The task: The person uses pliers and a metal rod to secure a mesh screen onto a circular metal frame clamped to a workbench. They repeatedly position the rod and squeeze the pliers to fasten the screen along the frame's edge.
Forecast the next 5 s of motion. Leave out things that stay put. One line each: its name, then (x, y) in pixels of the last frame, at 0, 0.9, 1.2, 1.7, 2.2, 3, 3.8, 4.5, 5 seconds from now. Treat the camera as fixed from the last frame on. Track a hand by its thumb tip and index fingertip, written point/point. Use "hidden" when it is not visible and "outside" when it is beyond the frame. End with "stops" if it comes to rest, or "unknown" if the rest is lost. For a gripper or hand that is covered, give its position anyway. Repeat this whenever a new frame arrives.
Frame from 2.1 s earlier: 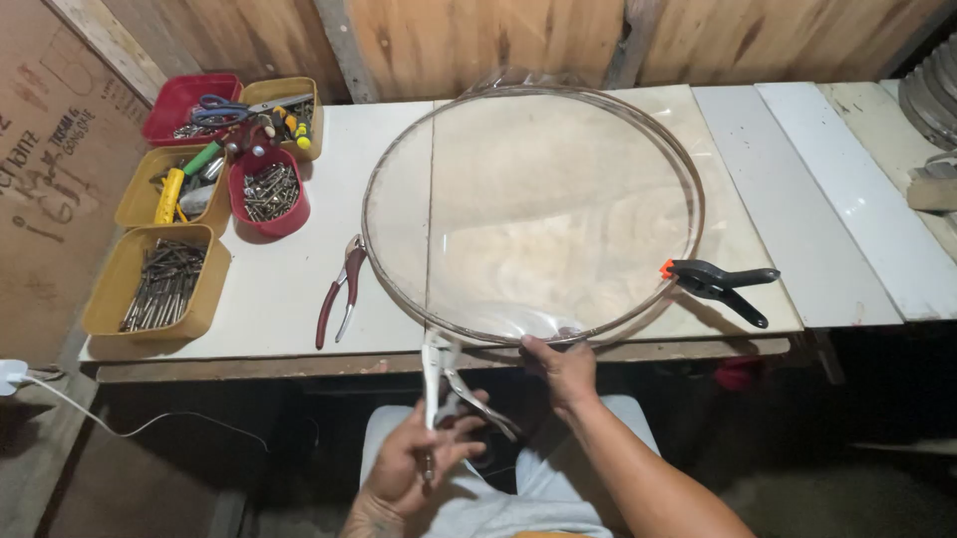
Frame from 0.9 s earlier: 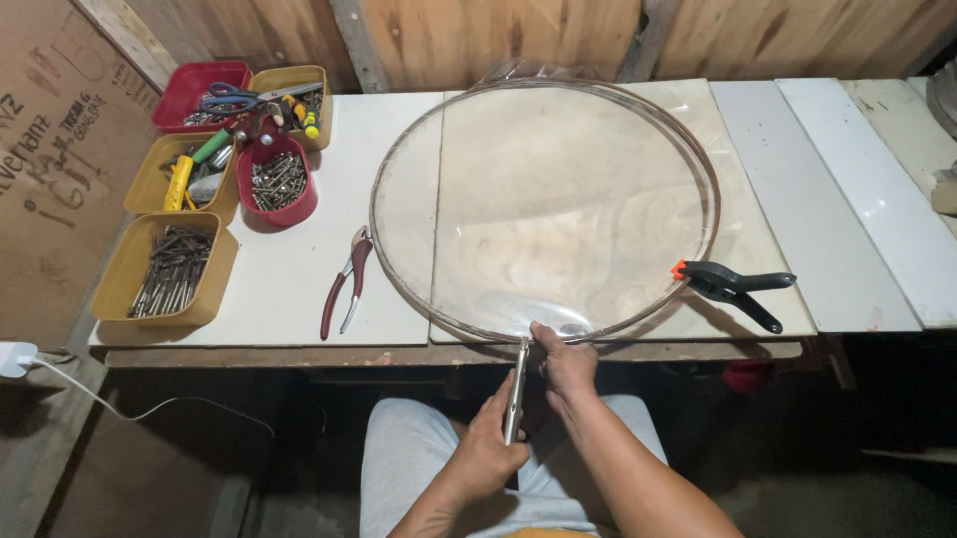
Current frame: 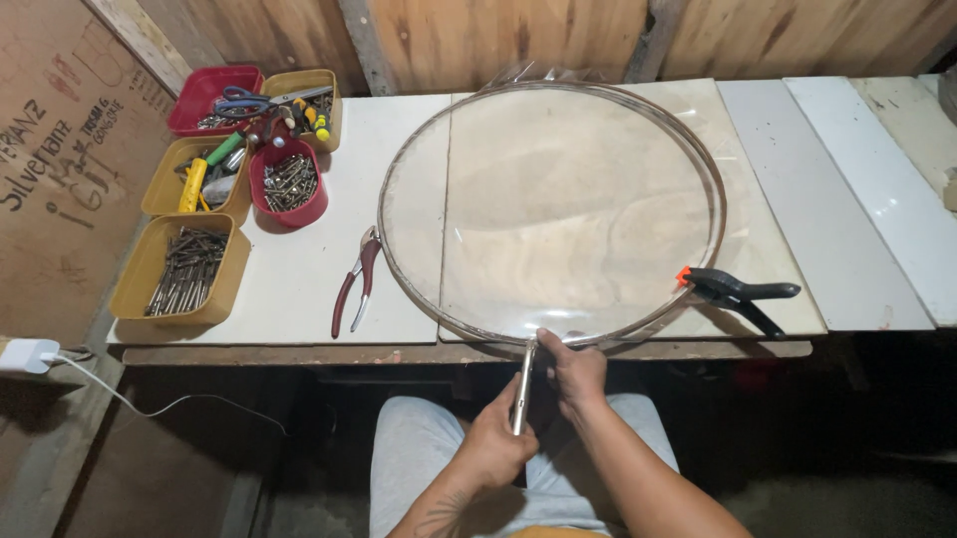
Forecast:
silver locking pliers: (523, 389) (504, 407) (505, 405) (510, 410) (493, 403) (470, 379) (506, 372) (506, 372) (505, 382)
left hand: (528, 432)/(523, 372) (502, 463)/(502, 391) (506, 458)/(509, 390) (510, 461)/(500, 399) (477, 447)/(479, 452) (477, 420)/(498, 376) (506, 421)/(521, 377) (510, 413)/(513, 401) (511, 413)/(508, 417)
right hand: (539, 328)/(566, 354) (525, 351)/(541, 382) (526, 350)/(545, 380) (528, 349)/(544, 382) (538, 328)/(547, 357) (527, 312)/(534, 329) (525, 313)/(531, 333) (524, 314)/(534, 336) (542, 406)/(538, 380)

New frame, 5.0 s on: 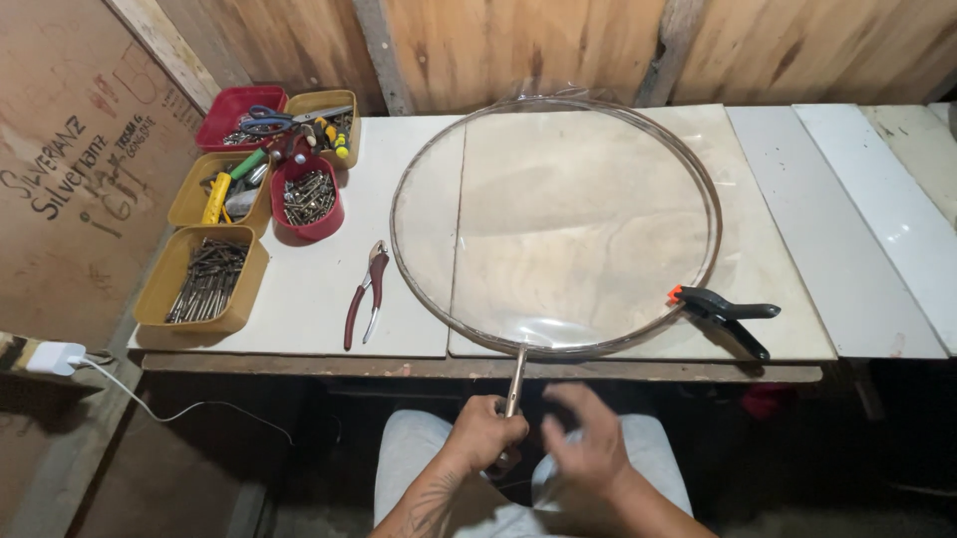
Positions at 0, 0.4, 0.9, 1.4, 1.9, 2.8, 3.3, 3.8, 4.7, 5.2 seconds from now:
round metal hoop with clear sheet and attached clamp: (555, 227) (557, 228) (541, 221) (537, 219) (534, 222) (542, 225) (541, 225) (551, 232) stops
silver locking pliers: (514, 395) (516, 391) (508, 383) (506, 381) (499, 381) (507, 388) (499, 385) stops
red-handled pliers: (366, 291) (366, 291) (366, 291) (369, 290) (440, 377) (444, 374) (448, 377) (451, 378) (461, 378) (469, 379)
left hand: (520, 426)/(517, 430) (521, 394)/(508, 423) (424, 316)/(421, 329) (377, 304)/(355, 304) (448, 414)/(462, 394) (442, 412)/(460, 405) (448, 406)/(475, 390) (449, 416)/(460, 417) (459, 410)/(466, 416) (462, 416)/(488, 398)
right hand: (552, 420)/(548, 393) (485, 459)/(472, 444) (467, 445)/(462, 457) (467, 446)/(476, 460) (450, 447)/(467, 465) (456, 459)/(484, 479) (449, 449)/(464, 471) (448, 449)/(463, 469) stops

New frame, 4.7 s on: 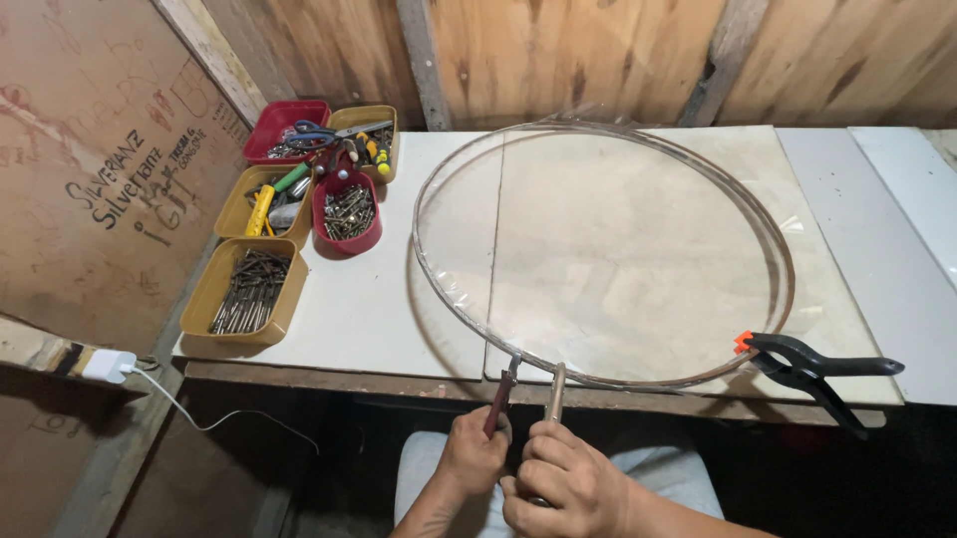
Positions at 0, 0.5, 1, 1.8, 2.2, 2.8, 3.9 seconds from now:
silver locking pliers: (552, 415) (549, 418) (550, 418) (552, 420) (554, 432) (550, 441) (542, 451)
red-handled pliers: (499, 400) (508, 402) (509, 402) (520, 406) (476, 404) (469, 409) (479, 420)
left hand: (497, 433)/(504, 440) (500, 440)/(527, 422) (500, 439)/(523, 425) (518, 436)/(521, 444) (469, 449)/(495, 432) (458, 452)/(475, 450) (467, 465)/(463, 460)
right hand: (500, 477)/(520, 497) (500, 480)/(514, 499) (501, 480)/(515, 499) (502, 487)/(514, 500) (505, 498)/(519, 515) (504, 520)/(523, 525) (501, 527)/(516, 530)

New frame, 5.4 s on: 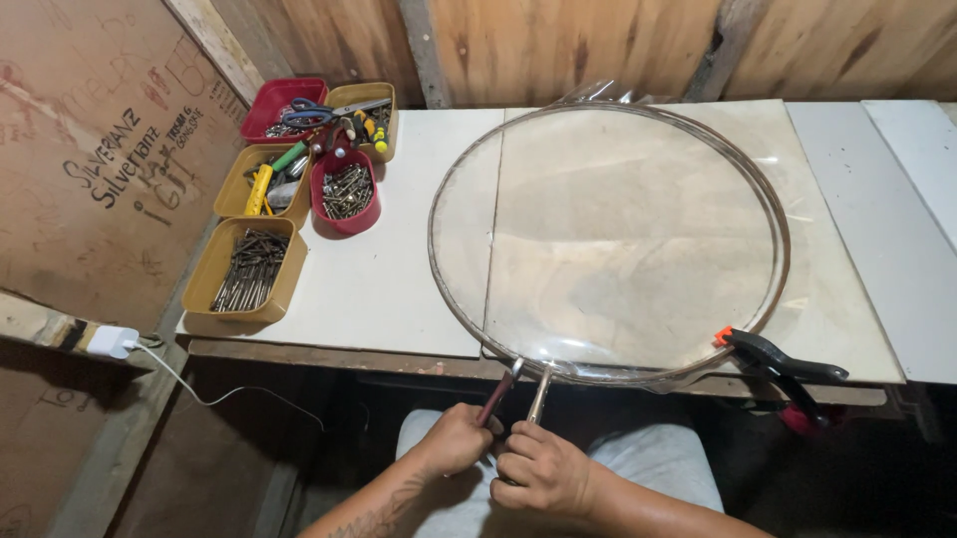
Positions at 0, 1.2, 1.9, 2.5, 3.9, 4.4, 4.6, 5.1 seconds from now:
round metal hoop with clear sheet and attached clamp: (607, 244) (609, 245) (613, 244) (618, 246) (619, 249) (623, 251) stops
silver locking pliers: (534, 417) (535, 416) (539, 415) (552, 425) (556, 431) (562, 434) (571, 436) (580, 440)
red-handled pliers: (495, 399) (504, 397) (501, 394) (485, 391) (475, 391) (472, 392) (472, 395) (467, 387)
left hand: (486, 438)/(495, 444) (495, 428)/(488, 436) (494, 436)/(503, 436) (479, 426)/(490, 427) (468, 429)/(485, 423) (466, 424)/(463, 430) (459, 429)/(481, 424) (464, 421)/(462, 423)
right hand: (492, 474)/(508, 484) (494, 476)/(509, 483) (498, 475)/(514, 483) (512, 492)/(525, 497) (516, 504)/(533, 503) (522, 509)/(540, 509) (526, 524)/(549, 515) (535, 519)/(555, 520)

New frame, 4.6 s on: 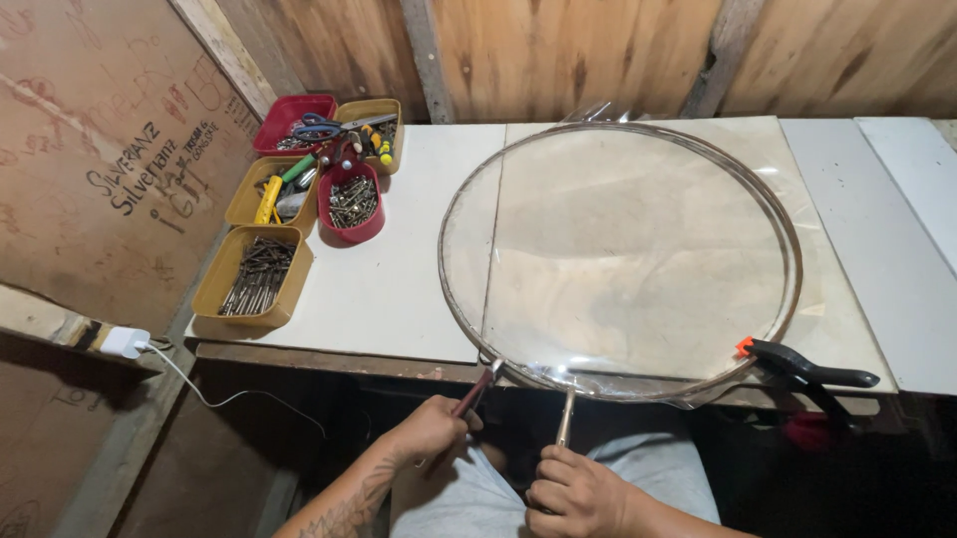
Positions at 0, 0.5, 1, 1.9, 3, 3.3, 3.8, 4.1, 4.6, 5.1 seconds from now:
round metal hoop with clear sheet and attached clamp: (619, 260) (622, 261) (615, 258) (617, 257) (615, 257) (617, 247) (605, 246) (593, 240) (597, 242) (607, 243)
silver locking pliers: (564, 436) (573, 440) (564, 429) (570, 426) (563, 422) (556, 407) (524, 395) (517, 390) (529, 395) (528, 411)
red-handled pliers: (471, 399) (468, 390) (480, 394) (500, 397) (509, 404) (497, 394) (395, 340) (373, 305) (366, 317) (366, 317)
left hand: (457, 432)/(479, 428) (462, 424)/(461, 426) (471, 434)/(496, 420) (489, 434)/(513, 423) (503, 434)/(512, 439) (483, 432)/(494, 435) (422, 367)/(413, 357) (422, 318)/(410, 304) (546, 405)/(546, 414) (531, 436)/(541, 419)
right hand: (518, 520)/(542, 514) (528, 516)/(547, 518) (521, 497)/(537, 504) (513, 485)/(535, 508) (507, 483)/(535, 503) (509, 462)/(526, 476) (493, 444)/(505, 452) (495, 443)/(478, 440) (486, 467)/(478, 436) (603, 380)/(615, 349)

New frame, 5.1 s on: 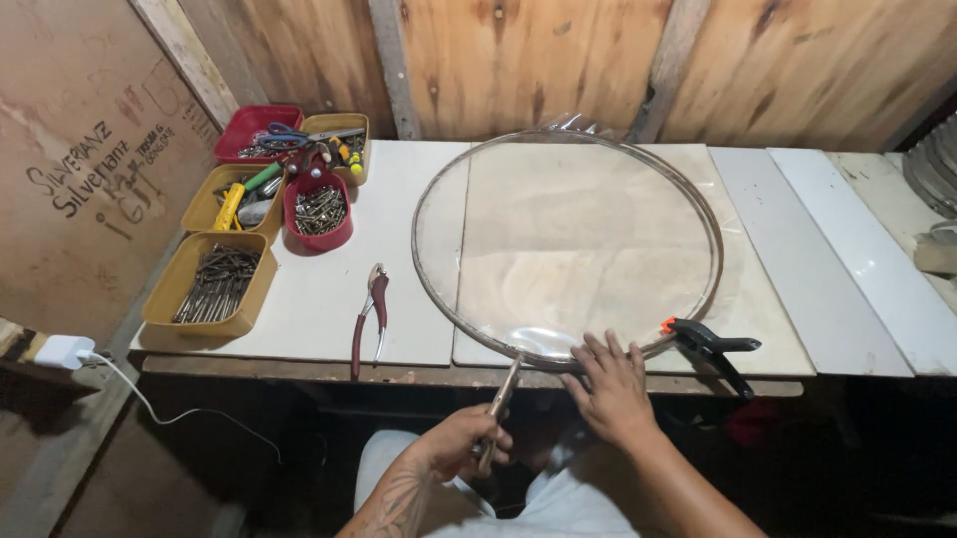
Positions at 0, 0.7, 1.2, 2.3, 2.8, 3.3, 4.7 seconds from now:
silver locking pliers: (499, 400) (386, 316) (370, 276) stops
left hand: (499, 434)/(507, 419) (392, 342)/(384, 325) (389, 314)/(370, 290) (377, 307)/(356, 289) stops
right hand: (565, 379)/(574, 349) (574, 366)/(587, 344) (588, 356)/(601, 343) stops

